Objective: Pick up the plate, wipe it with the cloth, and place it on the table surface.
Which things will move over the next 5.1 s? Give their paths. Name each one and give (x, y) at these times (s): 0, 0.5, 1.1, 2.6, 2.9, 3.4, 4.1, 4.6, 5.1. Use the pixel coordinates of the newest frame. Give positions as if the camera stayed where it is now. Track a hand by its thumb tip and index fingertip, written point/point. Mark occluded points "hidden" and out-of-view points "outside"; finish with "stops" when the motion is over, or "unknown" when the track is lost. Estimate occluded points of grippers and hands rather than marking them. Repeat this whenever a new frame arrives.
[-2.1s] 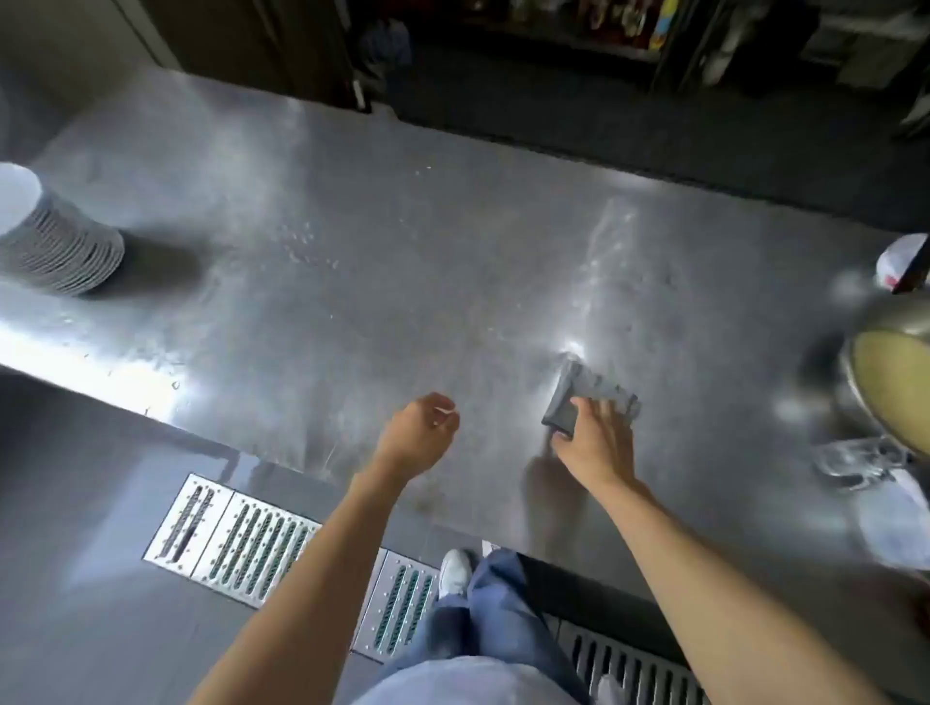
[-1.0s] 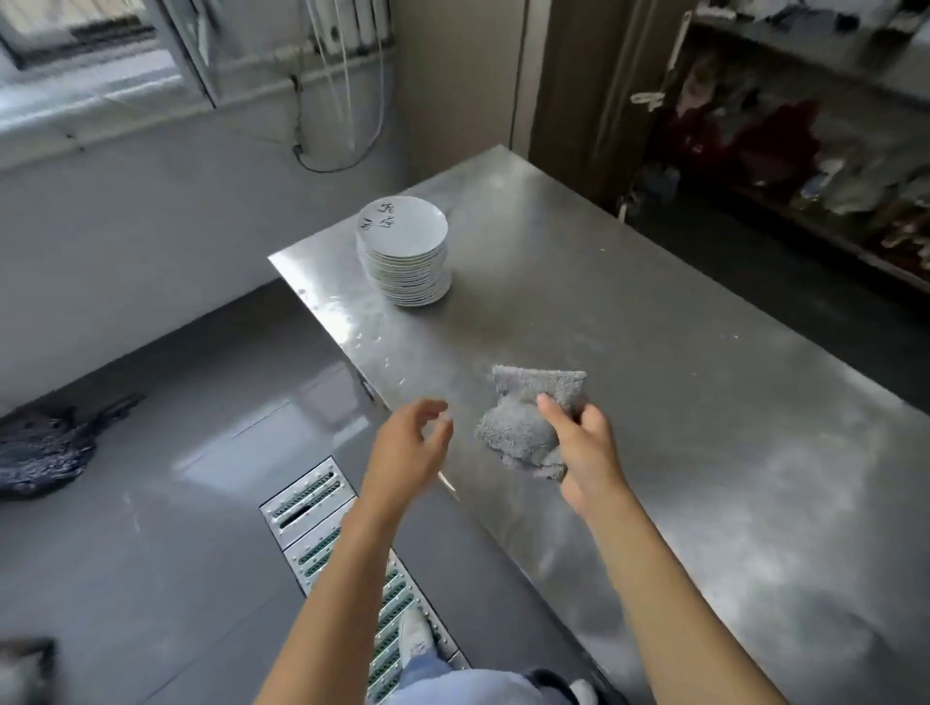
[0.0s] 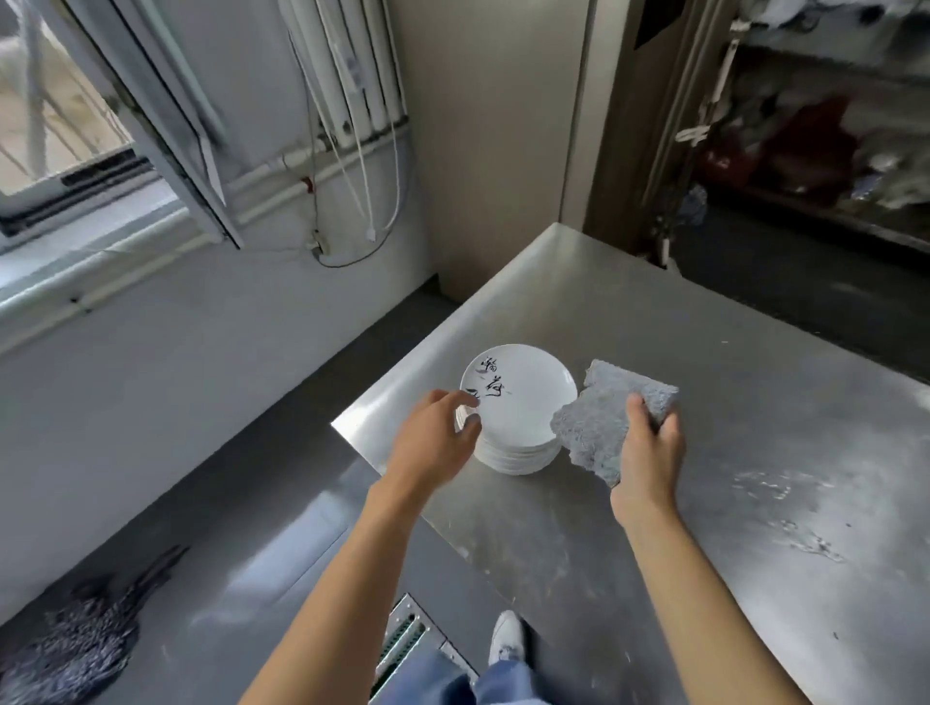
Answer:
gray cloth: (612, 419) (631, 386) (582, 408) (496, 330) (520, 354) (484, 336) (466, 346) (487, 346) (509, 351)
white plate with calligraphy: (519, 394) (519, 394) (517, 391) (513, 351) (492, 337) (502, 345) (482, 338) (492, 346) (495, 324)
left hand: (474, 411)/(479, 398) (488, 367)/(503, 358) (475, 363)/(505, 352) (470, 357)/(495, 316) (457, 345)/(471, 303) (456, 350)/(478, 308) (441, 342)/(459, 304) (446, 352)/(472, 313) (450, 324)/(457, 286)
right hand: (633, 393)/(632, 396) (632, 391)/(629, 384) (594, 412)/(582, 409) (480, 350)/(490, 326) (497, 379)/(502, 355) (466, 362)/(463, 345) (472, 372)/(460, 343) (512, 363)/(494, 331) (495, 364)/(506, 370)

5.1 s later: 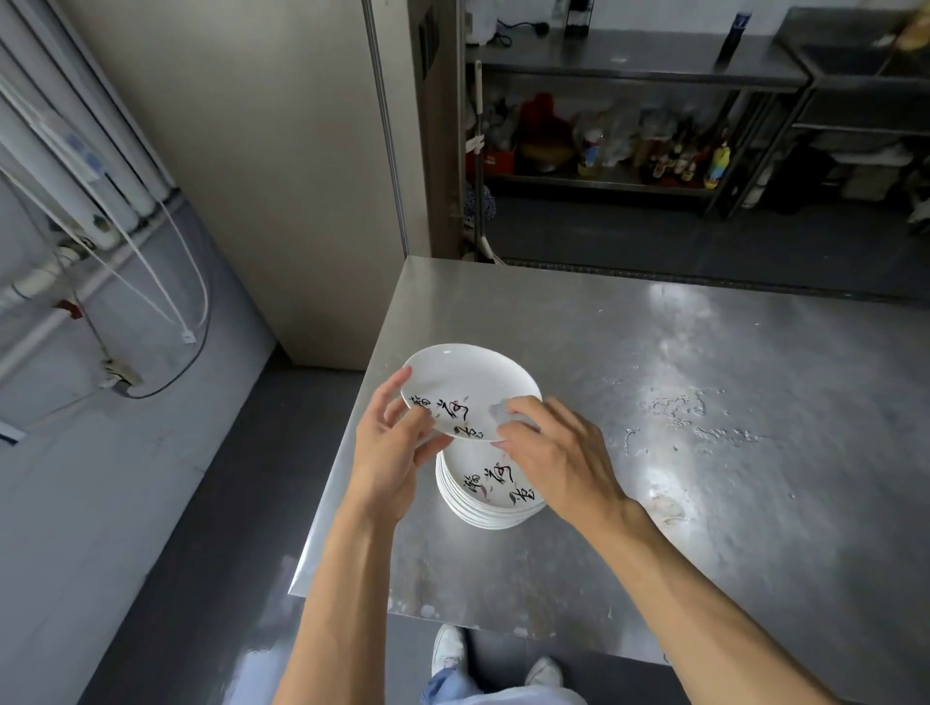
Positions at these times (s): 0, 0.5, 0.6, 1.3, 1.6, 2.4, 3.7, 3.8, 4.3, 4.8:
gray cloth: (507, 414) (518, 381) (515, 370) (500, 337) (484, 377) (492, 361) (420, 379) (413, 385) (435, 402) (461, 338)
white plate with calligraphy: (471, 392) (474, 402) (476, 402) (496, 393) (462, 389) (457, 387) (456, 395) (445, 397) (426, 391) (459, 408)
left hand: (427, 415)/(413, 370) (434, 428)/(454, 404) (433, 418)/(454, 404) (470, 418)/(467, 395) (436, 414)/(436, 389) (432, 410)/(430, 388) (416, 409)/(425, 388) (407, 413)/(415, 388) (372, 404)/(390, 387) (416, 419)/(428, 395)
right hand: (501, 435)/(515, 436) (510, 400)/(519, 398) (508, 394)/(513, 387) (482, 378)/(486, 335) (492, 414)/(480, 386) (506, 401)/(476, 370) (433, 416)/(397, 390) (439, 424)/(392, 395) (452, 430)/(415, 429) (478, 378)/(440, 354)

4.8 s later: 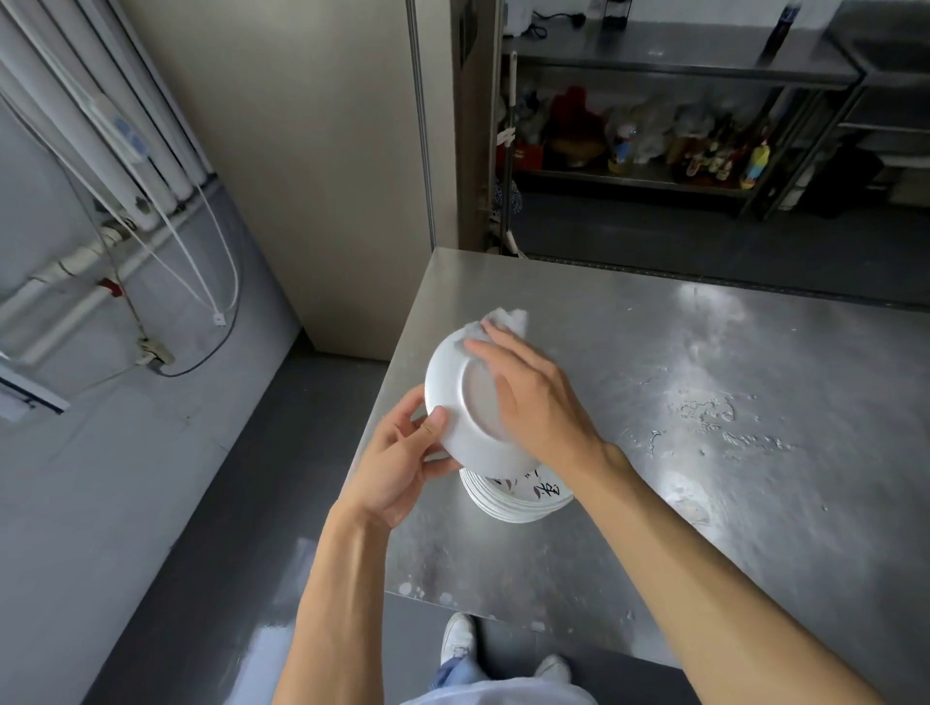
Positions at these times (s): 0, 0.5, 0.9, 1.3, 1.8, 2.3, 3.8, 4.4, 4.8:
gray cloth: (497, 329) (476, 383) (544, 390) (562, 404) (584, 421) (698, 487) (752, 564) (658, 414) (561, 443)
white plate with calligraphy: (491, 398) (451, 375) (454, 376) (479, 378) (523, 383) (622, 418) (687, 518) stops
left hand: (449, 407)/(460, 384) (408, 388)/(421, 370) (405, 386)/(417, 371) (431, 371)/(444, 376) (444, 419)/(476, 370) (552, 438)/(546, 373) (652, 530)/(655, 490) (591, 412)/(611, 391) (475, 461)/(483, 421)
right hand: (512, 369)/(475, 344) (506, 416)/(473, 411) (567, 409)/(545, 380) (558, 391)/(542, 375) (585, 374)/(614, 399) (688, 437)/(688, 416) (754, 522)/(750, 515) (648, 393)/(653, 382) (555, 472)/(551, 423)

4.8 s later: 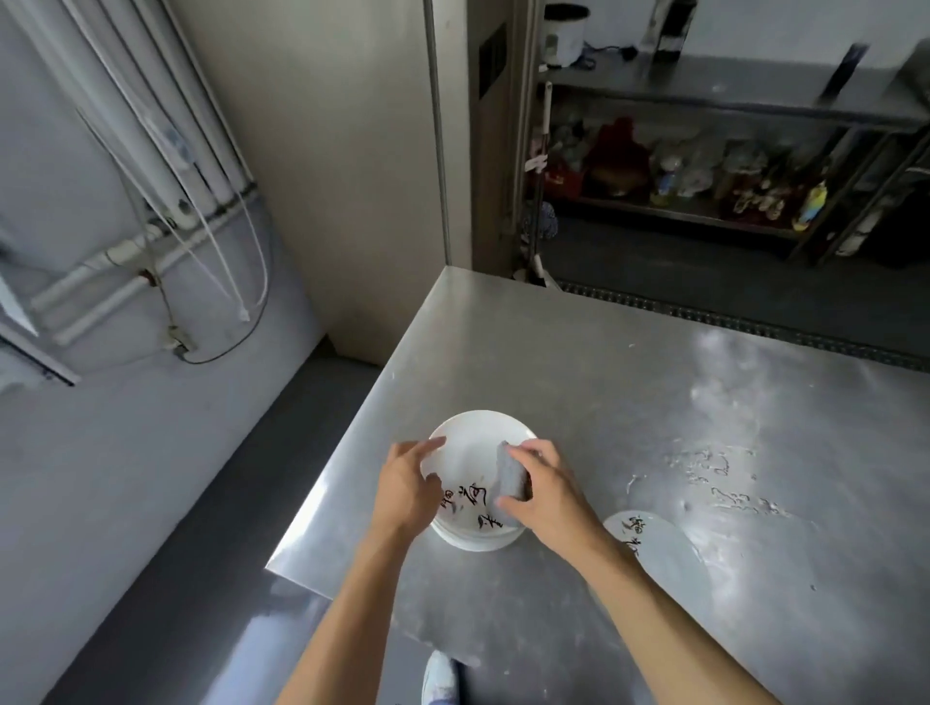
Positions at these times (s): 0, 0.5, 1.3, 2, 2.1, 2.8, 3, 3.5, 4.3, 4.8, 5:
gray cloth: (511, 474) (514, 474) (516, 467) (449, 436) (434, 454) (442, 431) (431, 468) (491, 420) (518, 472) (509, 463) (505, 445)
white plate with calligraphy: (481, 472) (479, 473) (479, 475) (487, 463) (480, 453) (482, 457) (459, 443) (489, 463) (452, 420) (464, 422) (464, 412)
left hand: (425, 480)/(441, 442) (417, 478)/(445, 447) (431, 488)/(434, 438) (440, 489)/(436, 423) (437, 480)/(425, 421) (428, 482)/(421, 414) (413, 475)/(393, 419) (437, 492)/(432, 419) (401, 470)/(396, 417) (413, 463)/(437, 430) (436, 471)/(461, 440)
right hand: (500, 503)/(506, 452) (507, 488)/(508, 443) (512, 478)/(532, 430) (461, 449)/(449, 401) (452, 465)/(426, 419) (477, 456)/(436, 410) (456, 495)/(422, 464) (518, 449)/(493, 405) (515, 452)/(501, 425) (509, 449)/(501, 443) (506, 438)/(491, 431)

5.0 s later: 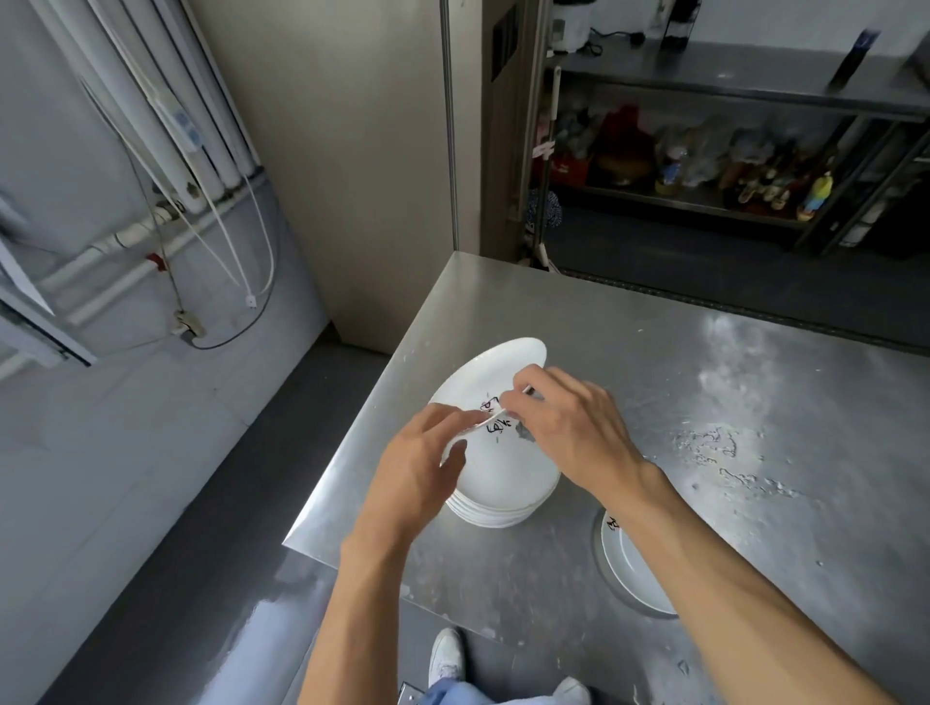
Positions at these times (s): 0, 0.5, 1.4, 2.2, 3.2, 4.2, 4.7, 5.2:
gray cloth: (527, 420) (525, 382) (474, 397) (464, 425) (416, 415) (436, 365) (444, 414) (485, 341)
white plate with calligraphy: (487, 388) (489, 410) (477, 425) (445, 419) (439, 407) (473, 406) (434, 388) (480, 401)
left hand: (459, 445)/(484, 414) (461, 432)/(461, 401) (451, 444)/(450, 416) (419, 442)/(418, 412) (405, 422)/(418, 398) (433, 411)/(444, 387) (385, 402)/(402, 383) (437, 409)/(450, 378)
right hand: (528, 414)/(515, 405) (523, 372)/(528, 361) (478, 417)/(466, 397) (465, 436)/(455, 436) (422, 427)/(405, 422) (449, 381)/(425, 373) (468, 435)/(443, 434) (495, 359)/(477, 348)

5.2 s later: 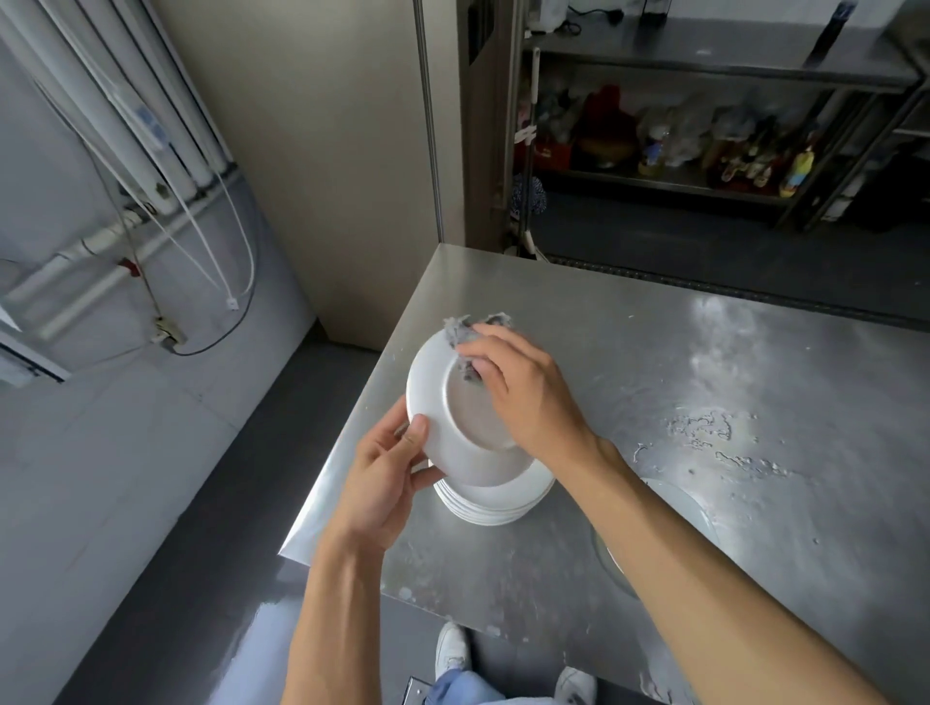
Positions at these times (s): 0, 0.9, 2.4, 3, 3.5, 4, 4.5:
gray cloth: (475, 340) (558, 436) (722, 632) (728, 587) (642, 442) (509, 447) (513, 444)
white plate with calligraphy: (474, 406) (509, 380) (668, 545) (670, 535) stops
left hand: (429, 414)/(441, 380) (511, 435)/(511, 397) (607, 562)/(629, 511) (617, 549)/(637, 506) (591, 438)/(614, 417) (440, 448)/(443, 425) (493, 438)/(487, 403)
right hand: (486, 358)/(468, 348) (549, 389)/(541, 378) (710, 590)/(711, 550) (741, 550)/(743, 552) (648, 446)/(650, 416) (499, 456)/(506, 417) (532, 439)/(526, 437)

